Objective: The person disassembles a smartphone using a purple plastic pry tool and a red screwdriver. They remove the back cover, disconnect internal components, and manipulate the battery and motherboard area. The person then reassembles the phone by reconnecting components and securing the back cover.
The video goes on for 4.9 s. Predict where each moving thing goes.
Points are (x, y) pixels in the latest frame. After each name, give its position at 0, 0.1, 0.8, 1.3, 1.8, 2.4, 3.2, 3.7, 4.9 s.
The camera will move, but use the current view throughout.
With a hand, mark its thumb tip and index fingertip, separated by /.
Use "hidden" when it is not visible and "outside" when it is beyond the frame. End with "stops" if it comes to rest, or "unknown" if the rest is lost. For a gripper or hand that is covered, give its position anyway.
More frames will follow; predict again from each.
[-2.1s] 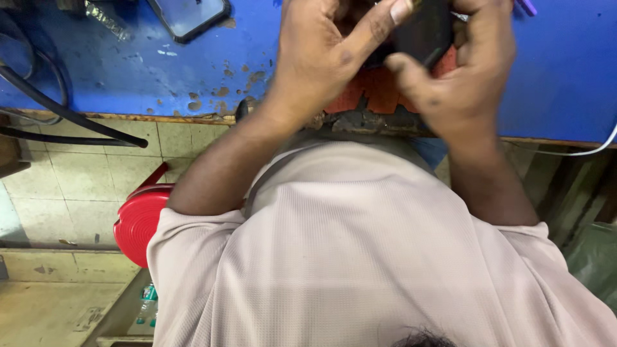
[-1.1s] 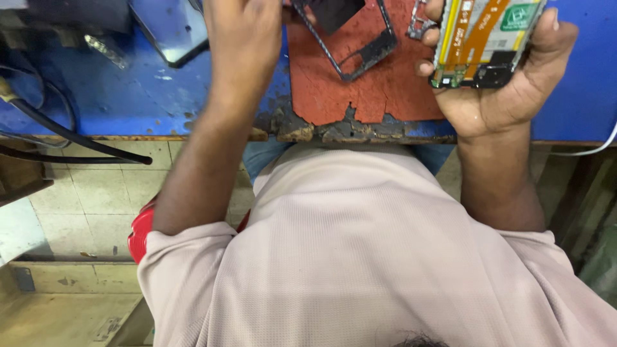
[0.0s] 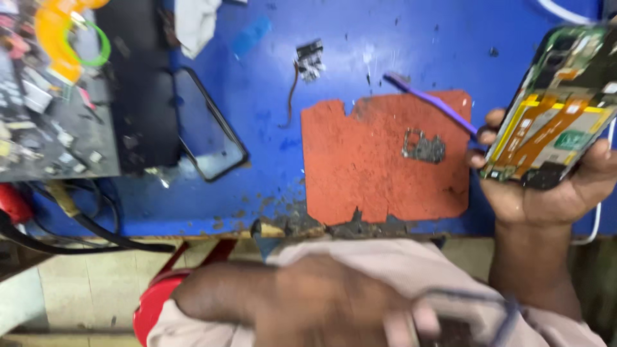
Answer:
opened smartphone with screen and battery: (553, 108) (560, 104) (482, 146) (454, 157) (381, 163) (355, 167) (349, 244) (342, 243) (357, 254)
blue-edged phone housing frame: (463, 320) (396, 193) (328, 145) (338, 153) (336, 156) (335, 172) (352, 206) (351, 205) (357, 217)
left hand: (367, 284)/(396, 264) (354, 221)/(362, 185) (300, 138)/(293, 125) (280, 131)/(311, 124) (283, 138)/(322, 133) (314, 151)/(333, 144) (363, 236)/(366, 178) (324, 223)/(363, 182) (358, 233)/(372, 192)
right hand: (615, 150)/(539, 116) (606, 152)/(535, 117) (539, 164)/(471, 143) (509, 166)/(443, 146) (379, 198)/(394, 157) (345, 202)/(354, 163) (374, 214)/(374, 194) (361, 222)/(370, 212) (385, 229)/(385, 216)

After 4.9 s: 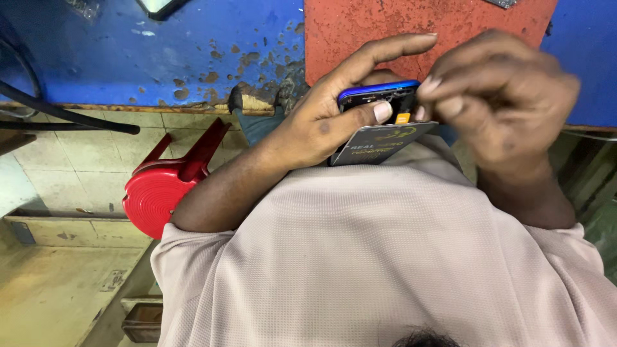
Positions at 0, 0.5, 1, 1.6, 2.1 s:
opened smartphone with screen and battery: (378, 142) (376, 139) (373, 135) (346, 117) (351, 70)
blue-edged phone housing frame: (376, 96) (377, 96) (374, 94) (338, 76) (383, 29)
left hand: (385, 110)/(412, 46) (373, 109)/(365, 87) (364, 104)/(357, 91) (317, 102)/(313, 70) (314, 44)/(303, 6)
right hand: (428, 105)/(429, 85) (401, 102)/(409, 74) (394, 98)/(397, 72) (386, 105)/(392, 98) (408, 68)/(414, 58)

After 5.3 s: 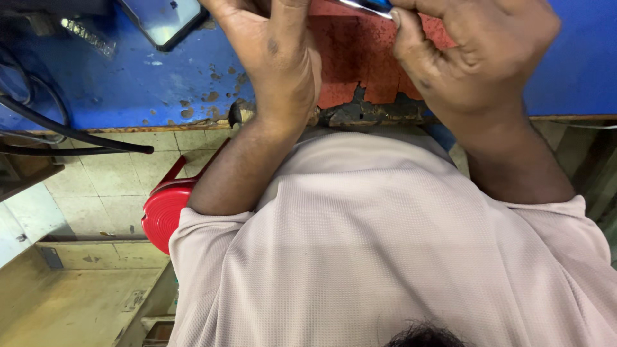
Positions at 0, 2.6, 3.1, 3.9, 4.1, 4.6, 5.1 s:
opened smartphone with screen and battery: (366, 9) outside outside outside outside outside outside
blue-edged phone housing frame: (371, 3) hidden outside outside outside outside outside
right hand: (427, 16)/(425, 2) outside/(422, 2) (386, 29)/outside (390, 27)/outside (383, 25)/outside (400, 33)/outside (389, 48)/outside

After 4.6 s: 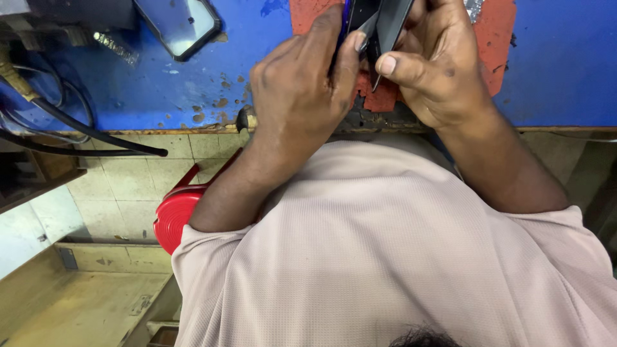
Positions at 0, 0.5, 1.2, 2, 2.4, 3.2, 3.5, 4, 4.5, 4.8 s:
opened smartphone with screen and battery: (390, 24) (390, 28) (375, 25) outside (419, 3) outside outside outside (350, 29) (344, 20)
blue-edged phone housing frame: (349, 19) (348, 22) (353, 17) outside (364, 11) outside (340, 1) outside (396, 13) (398, 10)
left hand: (355, 35)/(343, 6) (358, 36)/(341, 0) outside (355, 49)/(330, 70) (359, 48)/(339, 55) (368, 52)/outside (354, 46)/outside (349, 37)/(342, 13) outside (278, 6)/outside
right hand: (386, 59)/outside (376, 72)/outside (353, 87)/outside (398, 40)/outside (413, 26)/outside (370, 18)/outside outside (401, 26)/outside (384, 56)/(396, 40) (394, 59)/(409, 29)

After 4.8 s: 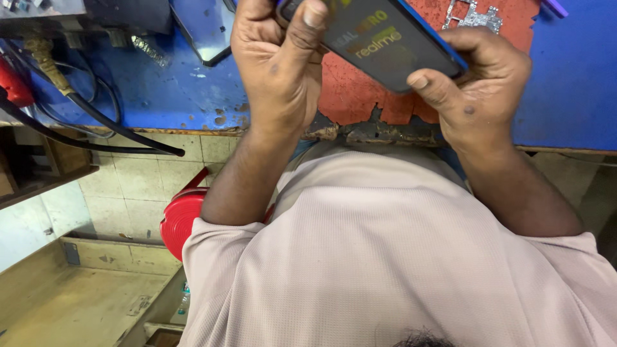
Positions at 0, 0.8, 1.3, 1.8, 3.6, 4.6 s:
opened smartphone with screen and battery: (371, 34) (386, 58) (380, 44) (392, 55) (404, 72) (413, 64)
blue-edged phone housing frame: (424, 27) (376, 64) (357, 44) (374, 56) (395, 71) (403, 63)
left hand: (314, 18)/outside (347, 73)/(313, 27) (360, 91)/(305, 7) (380, 102)/(326, 12) unknown
right hand: (418, 72)/(433, 45) (445, 63)/(446, 55) (402, 111)/(419, 63) (388, 108)/(405, 54) (504, 61)/(515, 39) (446, 115)/(482, 80)

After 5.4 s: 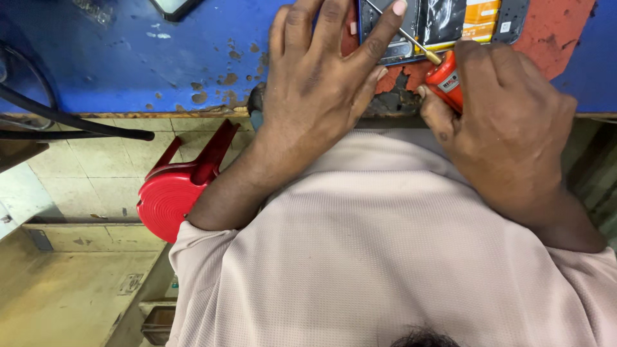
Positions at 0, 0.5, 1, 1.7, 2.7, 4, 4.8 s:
opened smartphone with screen and battery: (442, 17) (445, 18) (443, 19) (442, 18) (442, 19) (414, 29) (391, 49)
blue-edged phone housing frame: (432, 17) (435, 18) (433, 19) (432, 18) (432, 19) (396, 34) (384, 51)
red electric screwdriver: (451, 82) (452, 87) (452, 90) (456, 90) (458, 94) (450, 126) (444, 139)
left hand: (379, 70)/(397, 11) (383, 71)/(401, 15) (383, 70)/(403, 21) (377, 70)/(407, 26) (380, 73)/(407, 33) (370, 74)/(353, 7) (365, 78)/(361, 15)
right hand: (423, 97)/(461, 54) (424, 100)/(462, 56) (429, 104)/(461, 57) (431, 106)/(466, 58) (433, 111)/(467, 55) (430, 136)/(456, 99) (417, 144)/(457, 111)

